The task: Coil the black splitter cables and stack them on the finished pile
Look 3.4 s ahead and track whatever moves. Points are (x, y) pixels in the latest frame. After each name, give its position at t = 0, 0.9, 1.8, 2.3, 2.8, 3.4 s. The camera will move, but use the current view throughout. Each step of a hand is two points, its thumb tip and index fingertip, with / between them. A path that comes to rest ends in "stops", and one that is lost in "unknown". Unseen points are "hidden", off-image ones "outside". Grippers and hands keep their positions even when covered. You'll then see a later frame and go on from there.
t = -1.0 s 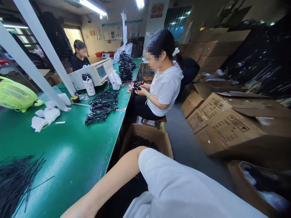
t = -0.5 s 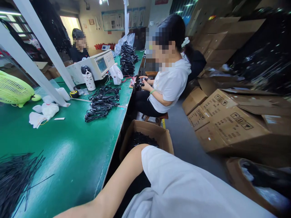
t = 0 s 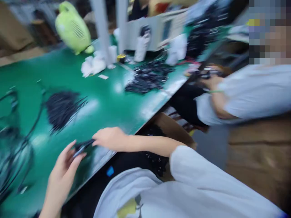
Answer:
black splitter cable: (84, 147) (78, 147) (78, 150) (82, 149) (80, 151) (81, 155)
left hand: (81, 152)/(78, 140) (64, 153)/(80, 152) (77, 159)/(75, 151) (77, 154)/(76, 146) (77, 154)/(81, 149) (80, 160)/(83, 150)
right hand: (90, 149)/(94, 144) (80, 150)/(82, 147) (79, 144)/(74, 143) (78, 156)/(74, 140) (78, 159)/(70, 143) (79, 161)/(74, 146)

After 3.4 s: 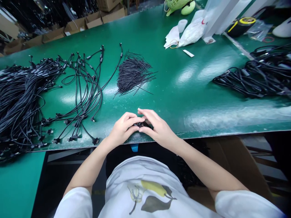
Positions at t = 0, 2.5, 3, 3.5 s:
black splitter cable: (141, 125) hidden hidden (136, 135)

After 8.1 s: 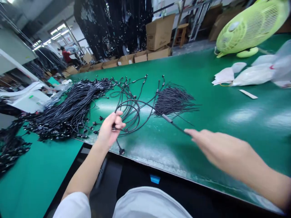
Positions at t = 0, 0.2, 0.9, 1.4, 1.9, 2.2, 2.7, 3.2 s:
black splitter cable: (145, 104) (159, 137) (163, 143) (167, 163) (170, 158) (171, 156) (166, 160) (166, 163)
left hand: (118, 113)/(122, 114) (158, 137)/(161, 140) (161, 142)/(161, 154) (167, 160)/(171, 176) (172, 162)/(176, 169) (177, 165)/(175, 173) (170, 152)/(167, 163) (174, 158)/(169, 166)
right hand: (194, 146)/(180, 142) (172, 160)/(174, 165) (171, 132)/(166, 138) (167, 132)/(160, 139) (169, 130)/(163, 137) (170, 131)/(169, 139) (174, 152)/(164, 145) (175, 161)/(177, 161)

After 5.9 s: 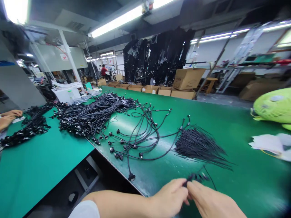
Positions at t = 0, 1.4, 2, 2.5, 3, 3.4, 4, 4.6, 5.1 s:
black splitter cable: (191, 180) outside (213, 208) hidden hidden hidden hidden hidden hidden
black splitter cable: (164, 154) (164, 154) (164, 154) (164, 154) (159, 133) (148, 151) (176, 141) (176, 161) (175, 170)
left hand: (186, 191)/(192, 197) outside (198, 210)/(197, 195) (137, 154)/(137, 153) (128, 139)/(130, 137) (130, 140)/(130, 139) (157, 128)/(162, 126) (186, 147)/(187, 159) (192, 184)/(184, 183)
right hand: (192, 188)/(190, 198) outside outside/(216, 211) unknown

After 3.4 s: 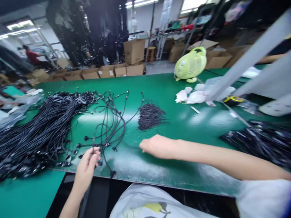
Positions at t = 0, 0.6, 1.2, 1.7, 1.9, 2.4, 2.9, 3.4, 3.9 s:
black splitter cable: (119, 145) (136, 125) (140, 141) (142, 148) (143, 151) (149, 156) (145, 160) (144, 166) (144, 179)
left hand: (95, 153)/(97, 150) (115, 130)/(119, 125) (140, 137)/(143, 143) (151, 156)/(147, 156) (152, 161)/(146, 168) (153, 150)/(158, 160) (150, 155)/(148, 162) (151, 166)/(149, 172) (154, 169)/(154, 179)
right hand: (145, 150)/(146, 149) (174, 144)/(167, 140) (152, 132)/(150, 136) (145, 141)/(140, 142) (146, 140)/(145, 140) (151, 134)/(150, 136) (151, 158)/(141, 153) (151, 161)/(154, 165) (150, 169)/(153, 170)

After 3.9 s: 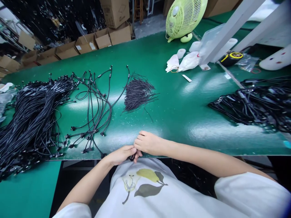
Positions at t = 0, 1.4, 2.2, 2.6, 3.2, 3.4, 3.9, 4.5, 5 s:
black splitter cable: (133, 155) (136, 127) (140, 134) (133, 125) (133, 134) (133, 133) (132, 133) (141, 125) (143, 135)
left hand: (138, 148)/(140, 156) (132, 134)/(136, 133) (140, 141)/(142, 139) (128, 125)/(136, 123) (135, 137)/(142, 146) (134, 136)/(134, 136) (135, 134)/(138, 132) (131, 136)/(137, 134) (142, 141)/(144, 138)
right hand: (137, 147)/(140, 147) (133, 137)/(132, 136) (140, 136)/(140, 138) (133, 127)/(134, 133) (134, 131)/(138, 137) (135, 131)/(136, 136) (133, 127)/(133, 120) (143, 111)/(143, 110) (139, 118)/(140, 117)

